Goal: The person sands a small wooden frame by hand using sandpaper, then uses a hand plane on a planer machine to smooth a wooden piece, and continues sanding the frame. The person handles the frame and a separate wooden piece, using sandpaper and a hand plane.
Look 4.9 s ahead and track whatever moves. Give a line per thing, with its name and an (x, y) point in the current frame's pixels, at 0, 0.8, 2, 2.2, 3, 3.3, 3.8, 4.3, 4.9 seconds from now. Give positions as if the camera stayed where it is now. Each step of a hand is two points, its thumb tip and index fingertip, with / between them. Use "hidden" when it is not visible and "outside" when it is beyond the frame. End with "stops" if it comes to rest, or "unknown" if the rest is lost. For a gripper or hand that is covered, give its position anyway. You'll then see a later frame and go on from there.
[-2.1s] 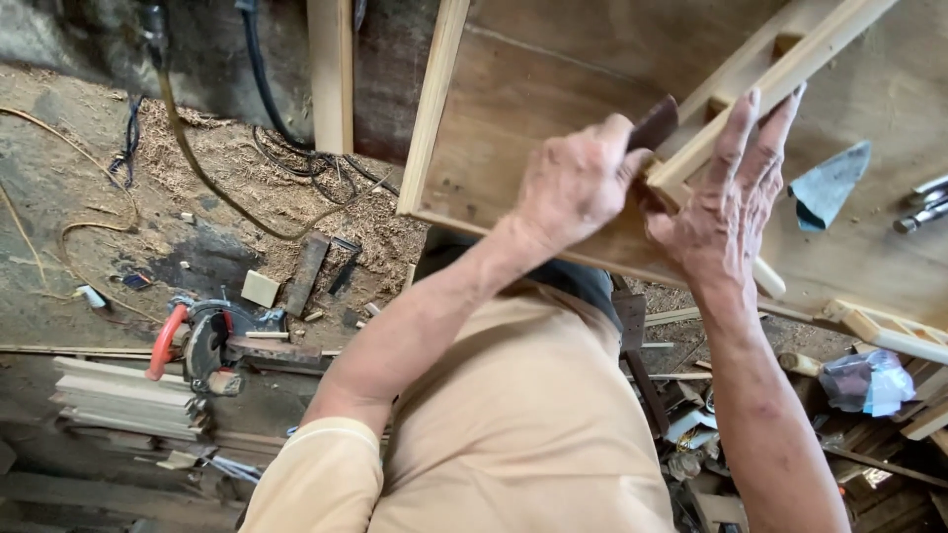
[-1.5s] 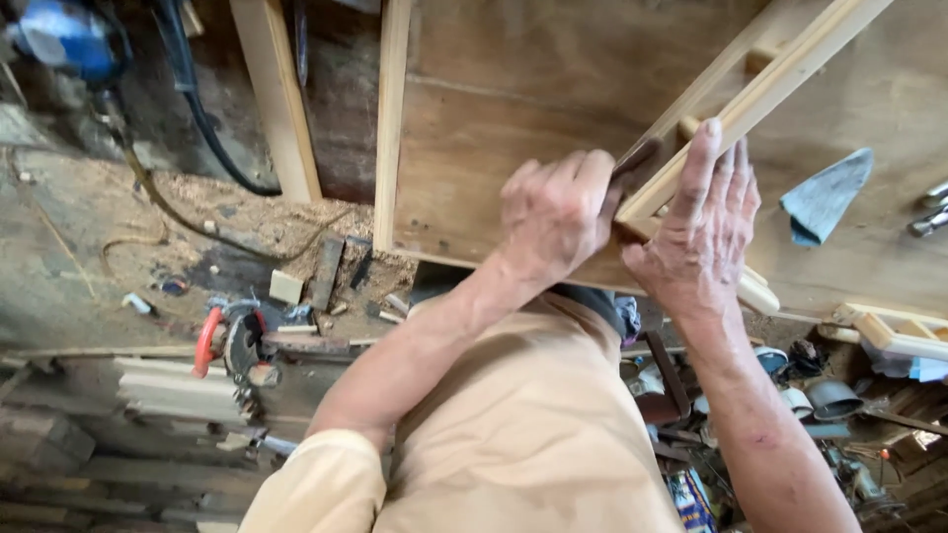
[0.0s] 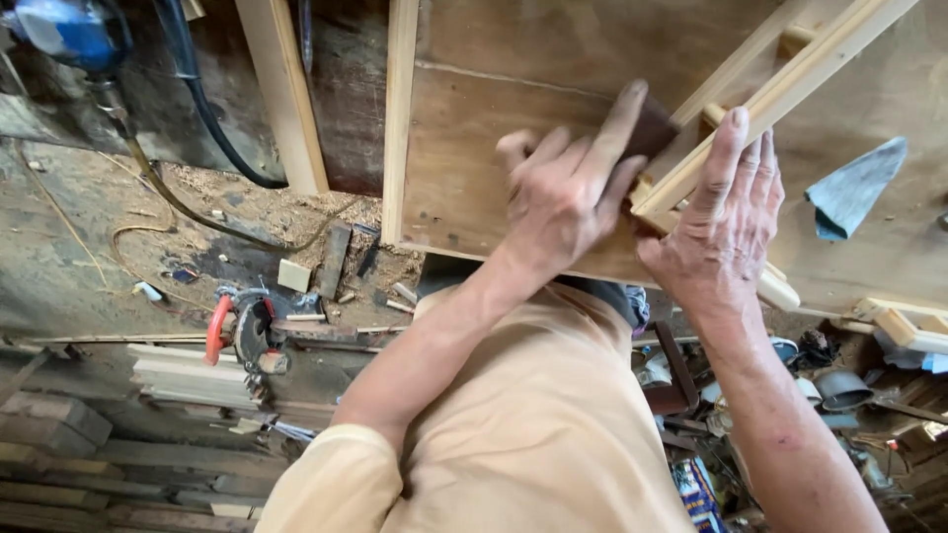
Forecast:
L-shaped wooden rail frame: (733, 118) (726, 123) (735, 120) (699, 132) (678, 143) (674, 139) (689, 137) (696, 131) (700, 131)
maroon sanding block: (649, 130) (635, 63) (699, 46) (574, 130) (630, 185) (627, 183) (564, 201) (588, 201) (585, 214)
left hand: (647, 154)/(628, 92) (646, 93)/(609, 24) (690, 78)/(672, 2) (570, 152)/(558, 72) (588, 182)/(605, 173) (594, 166)/(603, 170) (557, 217)/(554, 191) (598, 223)/(563, 175) (588, 236)/(564, 193)
right hand: (653, 217)/(738, 126) (658, 222)/(733, 133) (662, 224)/(733, 134) (631, 218)/(700, 149) (608, 211)/(646, 157) (603, 212)/(646, 157) (630, 217)/(663, 142) (635, 224)/(679, 141) (643, 226)/(684, 147)

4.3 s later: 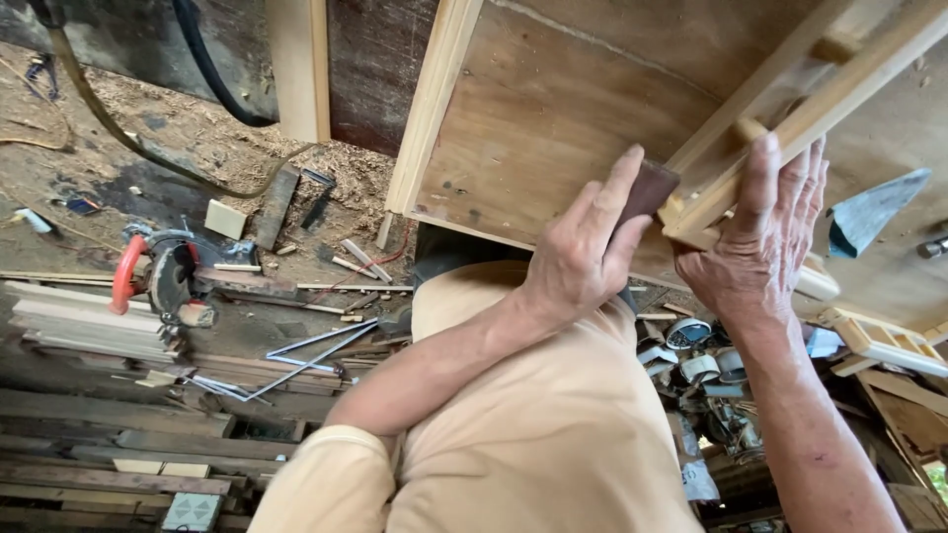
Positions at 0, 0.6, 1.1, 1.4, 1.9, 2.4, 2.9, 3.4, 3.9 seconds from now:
L-shaped wooden rail frame: (770, 130) (772, 130) (771, 129) (772, 128) (770, 129) (791, 117) (804, 103) (680, 214) (699, 159)
maroon sanding block: (647, 192) (647, 207) (651, 211) (647, 214) (649, 218) (650, 208) (743, 95) (476, 183) outside
left hand: (647, 217)/(631, 160) (638, 230)/(635, 182) (642, 231)/(643, 186) (636, 241)/(634, 197) (646, 235)/(648, 195) (637, 227)/(641, 181) (715, 134)/(734, 49) (490, 194)/(444, 126) (674, 34)/outside
right hand: (668, 218)/(768, 141) (674, 221)/(766, 147) (688, 226)/(765, 147) (677, 221)/(765, 146) (664, 215)/(766, 145) (692, 230)/(771, 134) (683, 234)/(803, 134) (638, 310)/(729, 230) (668, 174)/(730, 126)

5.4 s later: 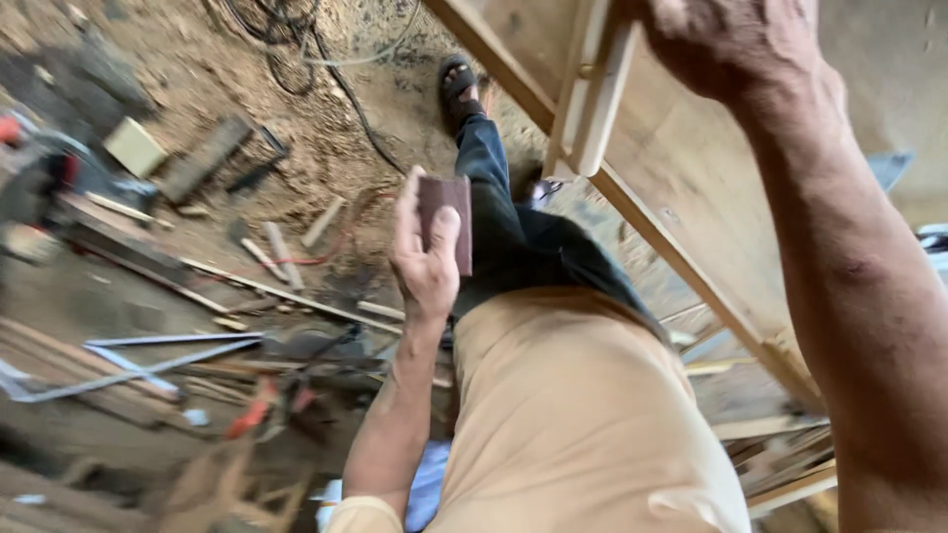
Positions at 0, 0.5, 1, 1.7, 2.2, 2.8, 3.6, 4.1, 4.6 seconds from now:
L-shaped wooden rail frame: hidden (657, 4) (664, 63) (664, 71) (669, 67) (658, 64) (664, 58) (671, 71) (688, 65)
maroon sanding block: (446, 222) (471, 229) (541, 107) (600, 52) (614, 22) (576, 29) (615, 34) outside (601, 71)
left hand: (443, 208)/(413, 170) (477, 224)/(441, 183) (553, 101)/(515, 65) (602, 58)/(601, 12) (616, 25)/outside (575, 33)/outside (638, 51)/(569, 3) outside (620, 80)/outside

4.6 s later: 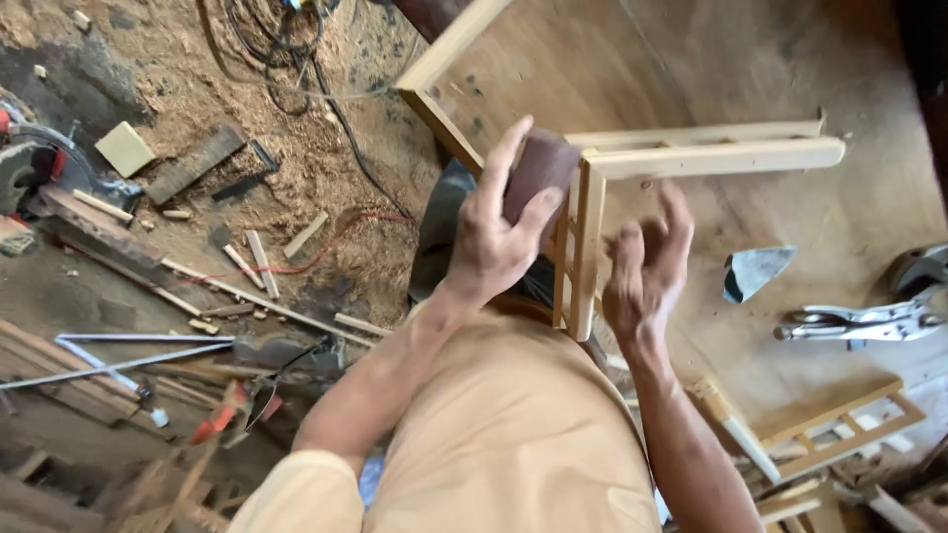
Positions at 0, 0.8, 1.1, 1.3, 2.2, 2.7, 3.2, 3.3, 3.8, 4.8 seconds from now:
L-shaped wooden rail frame: (622, 166) (639, 156) (639, 156) (639, 156) (722, 160) (814, 115) (814, 115) (814, 115) (814, 115) (778, 104)
maroon sanding block: (539, 178) outside outside stops
folded blue-grey sandpaper: (755, 271) (777, 270) (706, 274) (561, 224) outside stops
angle grinder with sanding disc: hidden hidden hidden outside outside outside outside outside (733, 368) (725, 456)
left hand: (551, 190)/(522, 123) outside (650, 284)/(672, 220) (600, 217)/(617, 199) (674, 175)/(711, 110) outside outside outside (647, 396)/(687, 318) (637, 272)/(655, 191)
right hand: (634, 224)/(665, 189) (758, 256)/(817, 243) (725, 280)/(786, 223) (604, 260)/(657, 179) (807, 179)/(790, 184) (699, 282)/(705, 278) (681, 323)/(694, 319) (692, 313)/(708, 306) (748, 393)/(757, 342) (778, 463)/(759, 446)

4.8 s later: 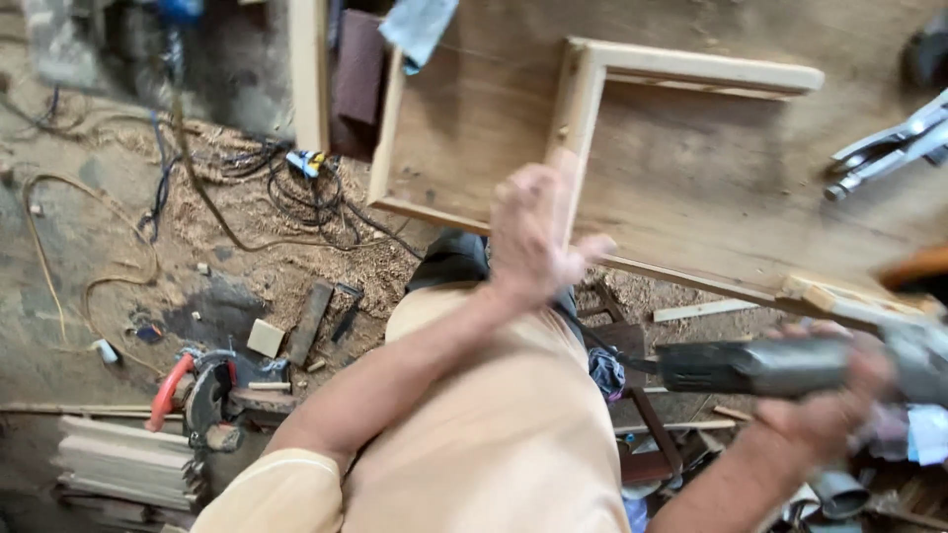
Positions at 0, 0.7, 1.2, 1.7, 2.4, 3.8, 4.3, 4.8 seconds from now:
L-shaped wooden rail frame: (615, 71) outside (765, 65) outside outside hidden hidden hidden
angle grinder with sanding disc: (815, 363) (753, 162) (467, 3) (474, 13) (510, 42) (510, 42) (510, 42) hidden
left hand: (614, 246)/(575, 183) (666, 288)/(684, 192) (459, 139)/(423, 63) (466, 145)/(425, 55) outside outside outside outside
right hand: (859, 347)/(843, 337) (747, 202)/(754, 152) (778, 165)/(794, 136) outside outside unknown

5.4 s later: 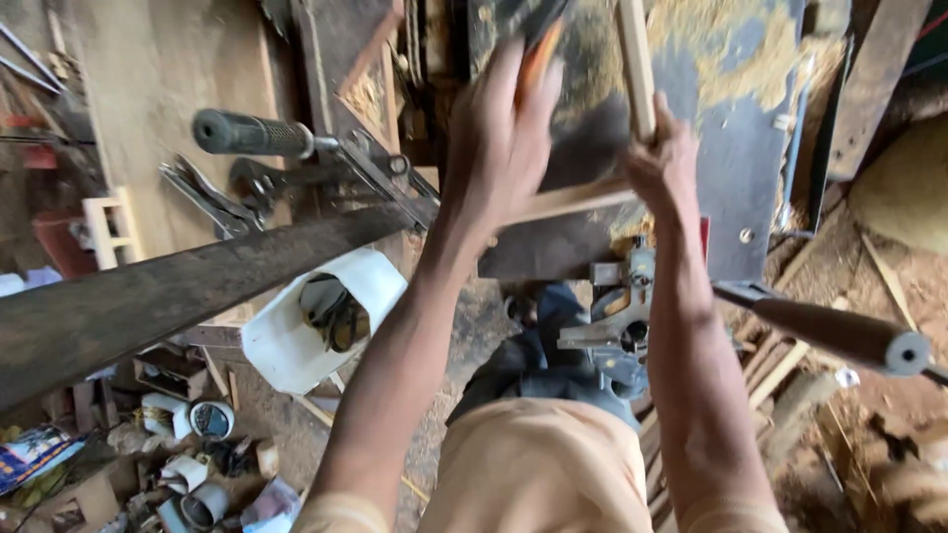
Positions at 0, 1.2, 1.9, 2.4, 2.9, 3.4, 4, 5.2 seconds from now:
L-shaped wooden rail frame: (630, 148) (572, 185) (588, 181) (600, 179) (611, 174) (611, 172) (609, 155) (616, 136)
claw hammer with orange handle: (536, 59) (497, 232) (492, 239) (487, 233) (542, 211) (547, 216) (552, 174) (568, 184)
left hand: (545, 75)/(547, 53) (499, 226)/(533, 199) (504, 241)/(521, 216) (494, 232)/(515, 201) (557, 216)/(566, 196) (547, 220)/(573, 199) (565, 177)/(557, 179) (577, 182)/(600, 155)
right hand: (638, 151)/(653, 101) (620, 129)/(618, 96) unknown

